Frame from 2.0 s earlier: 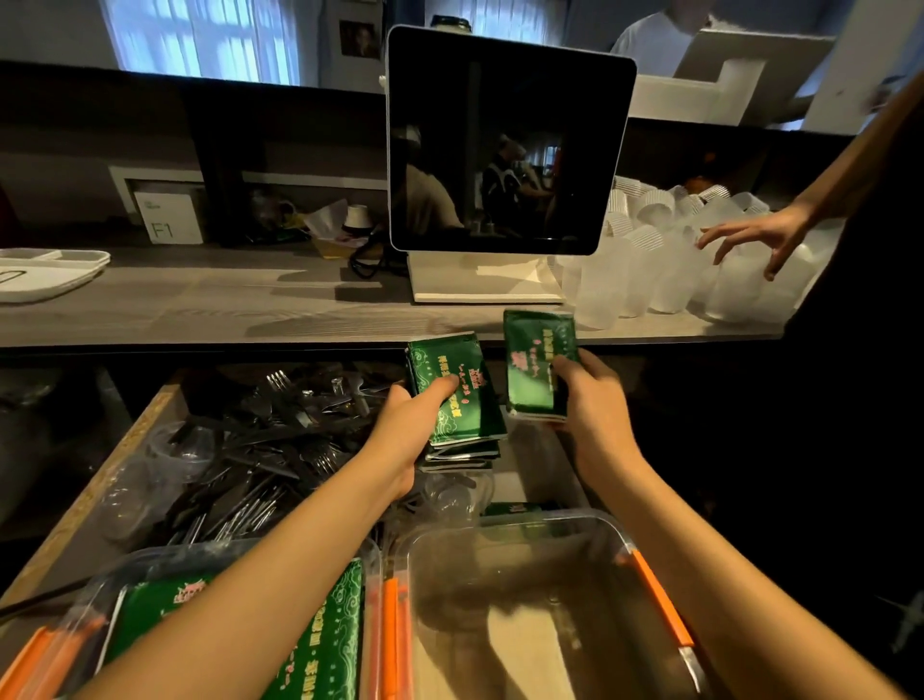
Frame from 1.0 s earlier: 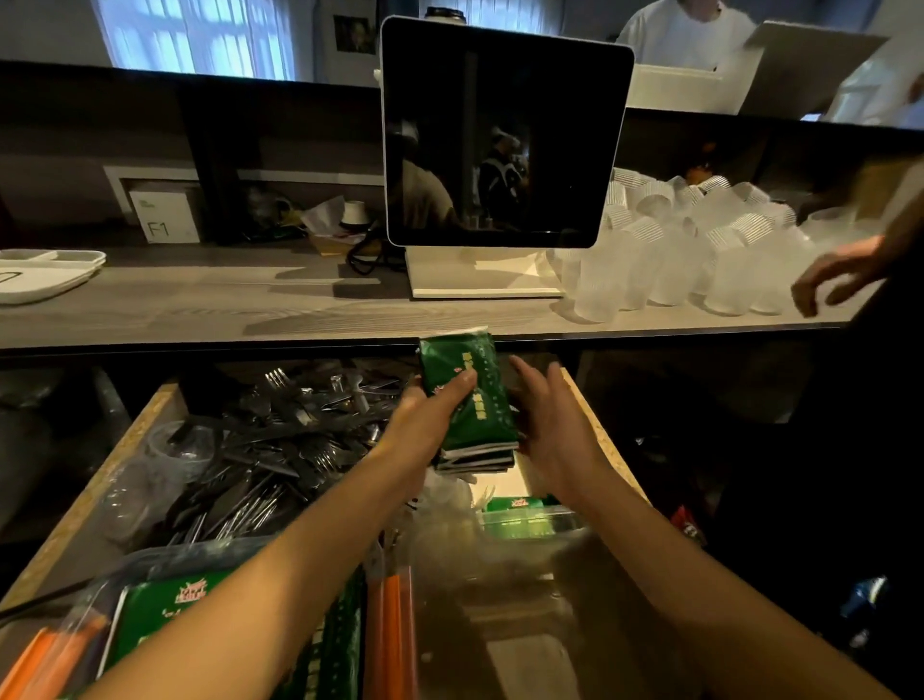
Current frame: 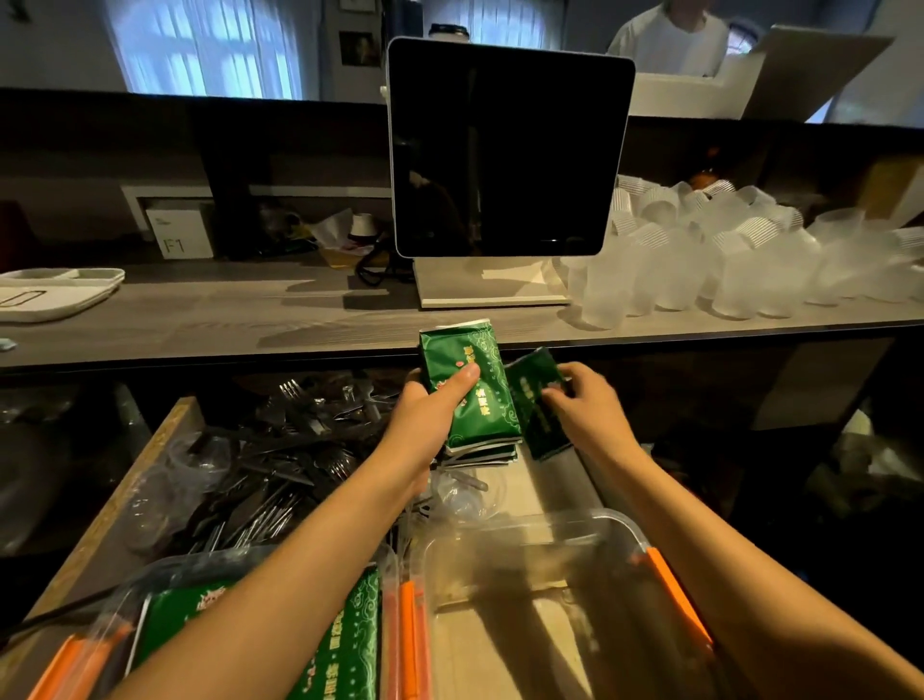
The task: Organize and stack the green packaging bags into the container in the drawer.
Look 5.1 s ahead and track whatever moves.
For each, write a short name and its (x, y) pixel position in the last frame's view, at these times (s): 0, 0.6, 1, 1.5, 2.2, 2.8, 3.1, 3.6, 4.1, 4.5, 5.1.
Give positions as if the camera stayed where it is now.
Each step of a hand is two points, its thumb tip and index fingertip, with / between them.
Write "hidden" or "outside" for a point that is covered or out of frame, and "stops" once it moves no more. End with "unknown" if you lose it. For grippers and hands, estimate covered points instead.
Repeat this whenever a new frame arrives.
stack of green packets: (471, 390) (466, 432) (418, 475) (317, 557) (169, 606) (205, 595) (190, 609) (188, 579) (212, 592) (186, 628) outside
single green packet: (540, 403) (472, 427) (412, 478) hidden hidden hidden hidden hidden hidden hidden hidden
left hand: (487, 355)/(453, 380) (466, 378)/(442, 417) (425, 433)/(454, 449) (286, 507)/(301, 488) (115, 569)/(166, 586) (155, 585)/(150, 586) (165, 595)/(96, 665) (138, 568)/(153, 567) (161, 578)/(155, 542) (123, 603)/(136, 588) (118, 668)/(112, 662)
right hand: (545, 387)/(544, 373) (485, 412)/(462, 396) (430, 506)/(428, 421) (341, 594)/(344, 482) (202, 565)/(198, 586) (211, 565)/(265, 570) (220, 584)/(246, 595) (229, 543)/(259, 508) (211, 584)/(276, 544) (195, 618)/(237, 583) (166, 699)/(216, 683)

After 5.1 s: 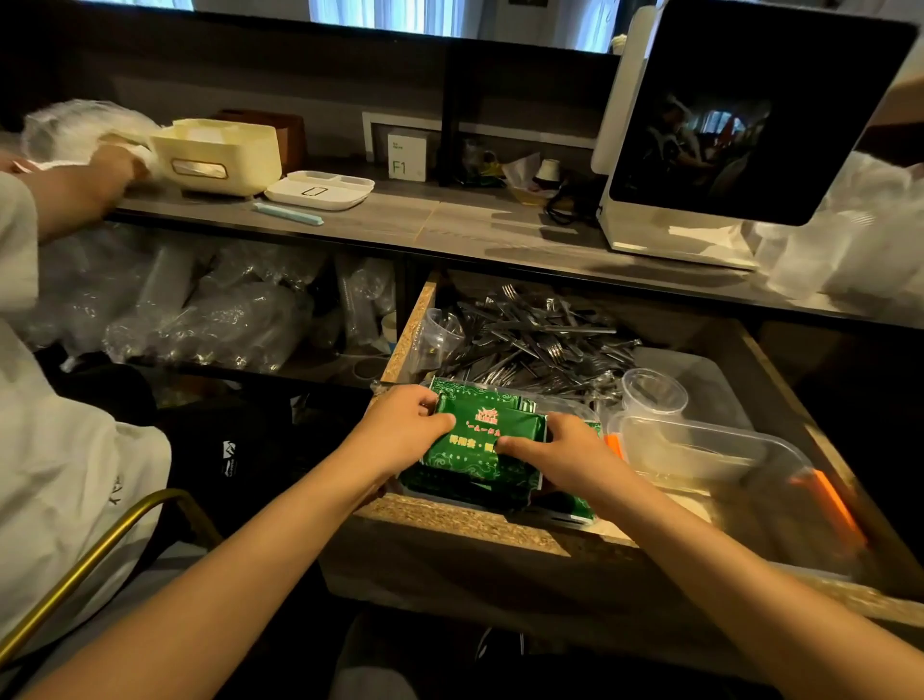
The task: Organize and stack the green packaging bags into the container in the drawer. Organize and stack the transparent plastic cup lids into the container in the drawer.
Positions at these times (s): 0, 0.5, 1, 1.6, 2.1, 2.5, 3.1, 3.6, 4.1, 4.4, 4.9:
stack of green packets: (484, 443) (578, 403) (585, 431) (551, 454) (543, 457) (552, 461) stops
clear plastic cup lid: (653, 394) (653, 394) (653, 394) (653, 394) (653, 394) (653, 394) (653, 394) (689, 344) (619, 333) (494, 289) (398, 279)
left hand: (457, 416)/(450, 413) (563, 410)/(566, 417) (524, 379)/(519, 405) (520, 420)/(519, 407) (530, 441)/(528, 431) (590, 430)/(586, 418) (646, 316)/(658, 333) (660, 323)/(657, 333) (590, 296)/(615, 314) (469, 260)/(492, 271) (371, 245)/(390, 257)
right hand: (492, 436)/(518, 439) (577, 368)/(581, 362) (587, 415)/(593, 418) (550, 451)/(563, 401) (542, 460)/(559, 415) (608, 438)/(592, 424) (670, 370)/(680, 359) (704, 352)/(690, 345) (650, 328)/(626, 329) (560, 308)/(548, 301) (443, 337)/(443, 310)

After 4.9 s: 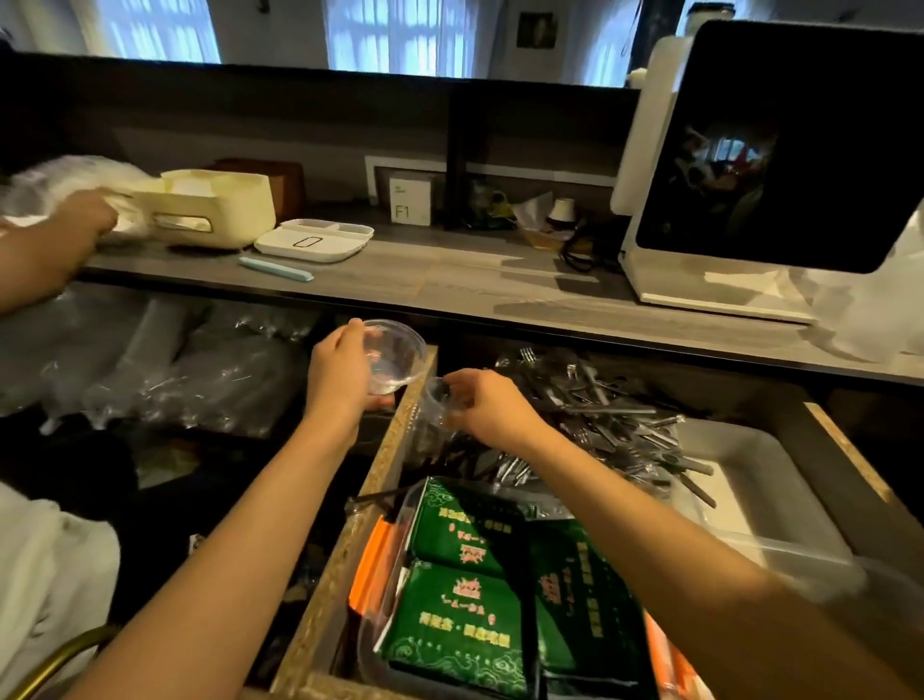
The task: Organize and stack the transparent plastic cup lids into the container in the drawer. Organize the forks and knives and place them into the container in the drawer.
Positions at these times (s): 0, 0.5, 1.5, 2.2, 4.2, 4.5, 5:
clear plastic cup lid: (387, 357) (369, 374) (452, 365) (451, 419) (491, 450) (496, 499) (469, 559)
clear plastic cup lid: (437, 400) (434, 408) (443, 400) (454, 422) (491, 447) (495, 496) (469, 559)
left hand: (354, 317)/(378, 329) (337, 336)/(369, 354) (404, 334)/(460, 379) (450, 380)/(481, 389) (479, 399)/(507, 422) (465, 441)/(494, 478) (507, 446)/(518, 455)
right hand: (443, 422)/(444, 385) (423, 447)/(423, 402) (449, 396)/(460, 387) (452, 418)/(469, 367) (517, 417)/(492, 402) (528, 452)/(493, 471) (612, 441)/(590, 442)

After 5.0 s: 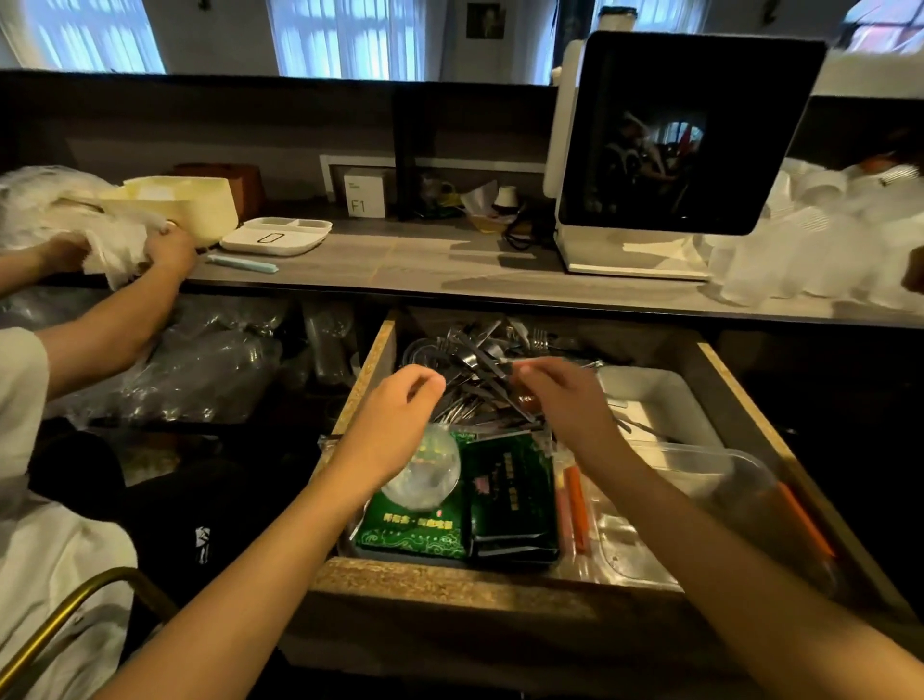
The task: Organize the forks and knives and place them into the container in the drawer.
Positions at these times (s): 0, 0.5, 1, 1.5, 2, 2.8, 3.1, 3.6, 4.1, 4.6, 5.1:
bunch of metal forks and knives: hidden (531, 355) (531, 355) (509, 327) (555, 300) (607, 263) (617, 289) (648, 309) (704, 317) (722, 365) (702, 377)
left hand: (438, 375)/(449, 383) (521, 311)/(493, 345) (494, 357)/(457, 345) (478, 355)/(453, 342) (493, 319)/(465, 327) (534, 286)/(523, 311) (555, 365)/(537, 377) (562, 325)/(552, 345) (582, 310)/(580, 342) (617, 348)/(657, 355) (609, 358)/(624, 363)
right hand: (520, 367)/(504, 369) (560, 364)/(569, 348) (502, 342)/(527, 331) (502, 381)/(515, 351) (529, 330)/(547, 327) (551, 282)/(570, 288) (570, 294)/(579, 303) (596, 293)/(595, 314) (643, 289)/(643, 310) (637, 347)/(623, 366) (628, 359)/(607, 376)

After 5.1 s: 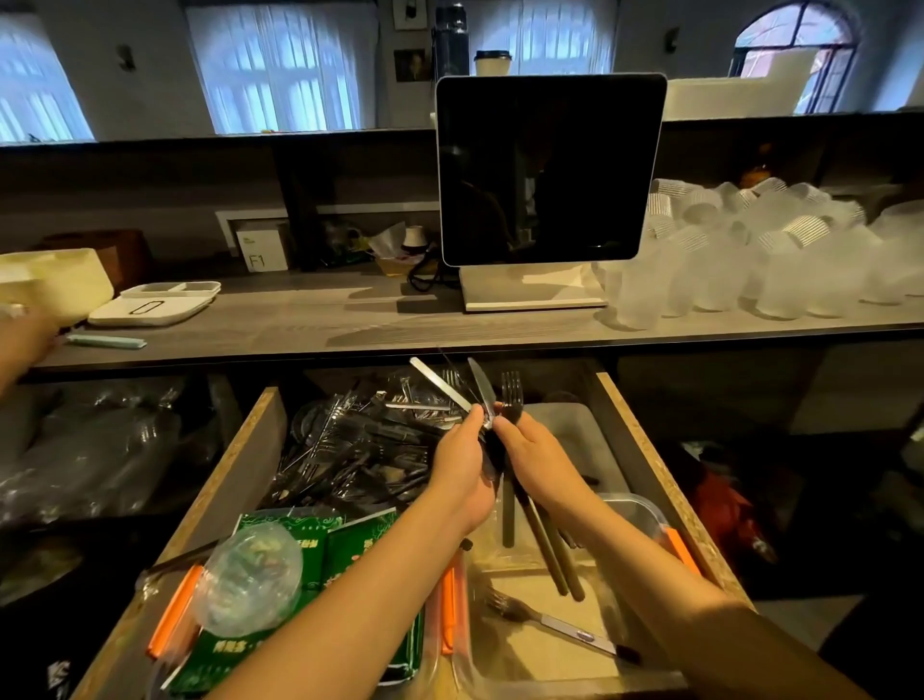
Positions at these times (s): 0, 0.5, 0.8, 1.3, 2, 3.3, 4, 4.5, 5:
bunch of metal forks and knives: (508, 455) (486, 464) (446, 422) (411, 424) (451, 424) (532, 476) (455, 417) (441, 414) (551, 466)
left hand: (481, 411)/(501, 412) (478, 414)/(481, 422) (447, 399)/(459, 408) (371, 365)/(388, 387) (467, 389)/(475, 418) (564, 465)/(562, 481) (480, 378)/(476, 414) (488, 388)/(492, 425) (588, 486)/(582, 493)
right hand: (495, 412)/(480, 432) (489, 423)/(470, 455) (499, 420)/(483, 447) (547, 397)/(544, 429) (547, 421)/(530, 435) (547, 387)/(523, 407) (552, 388)/(526, 391) (529, 412)/(479, 426) (523, 417)/(531, 437)

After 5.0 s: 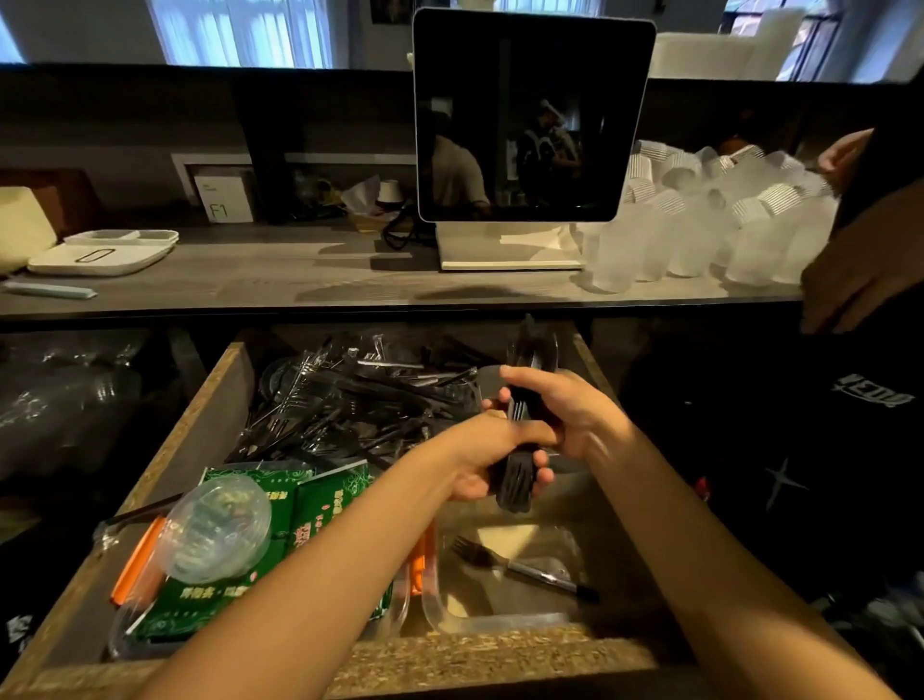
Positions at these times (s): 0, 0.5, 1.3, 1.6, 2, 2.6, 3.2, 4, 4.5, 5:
bunch of metal forks and knives: (523, 419) (560, 375) (548, 417) (548, 417) (548, 417) (548, 417) (548, 417) (548, 417) hidden hidden
metal fork: (521, 569) (521, 569) (521, 569) (521, 569) (510, 569) (479, 383) hidden hidden hidden hidden
metal fork and knife bunch: hidden hidden hidden hidden hidden hidden hidden (401, 434) (389, 336) (375, 329)
left hand: (557, 439)/(551, 444) (465, 373)/(491, 391) (461, 382)/(478, 387) (420, 406)/(448, 413) (399, 408)/(423, 418) (465, 417)/(488, 443) (389, 368)/(398, 394) (323, 357)/(357, 365) (341, 368)/(366, 385) (375, 322)/(391, 329)
right hand: (497, 372)/(503, 392) (530, 351)/(537, 354) (490, 449)/(490, 477) (481, 539)/(482, 529) (479, 548)/(481, 534) (485, 348)/(479, 350) (535, 359)/(530, 372) (388, 447)/(385, 431) (404, 343)/(404, 341) (391, 344)/(392, 362)

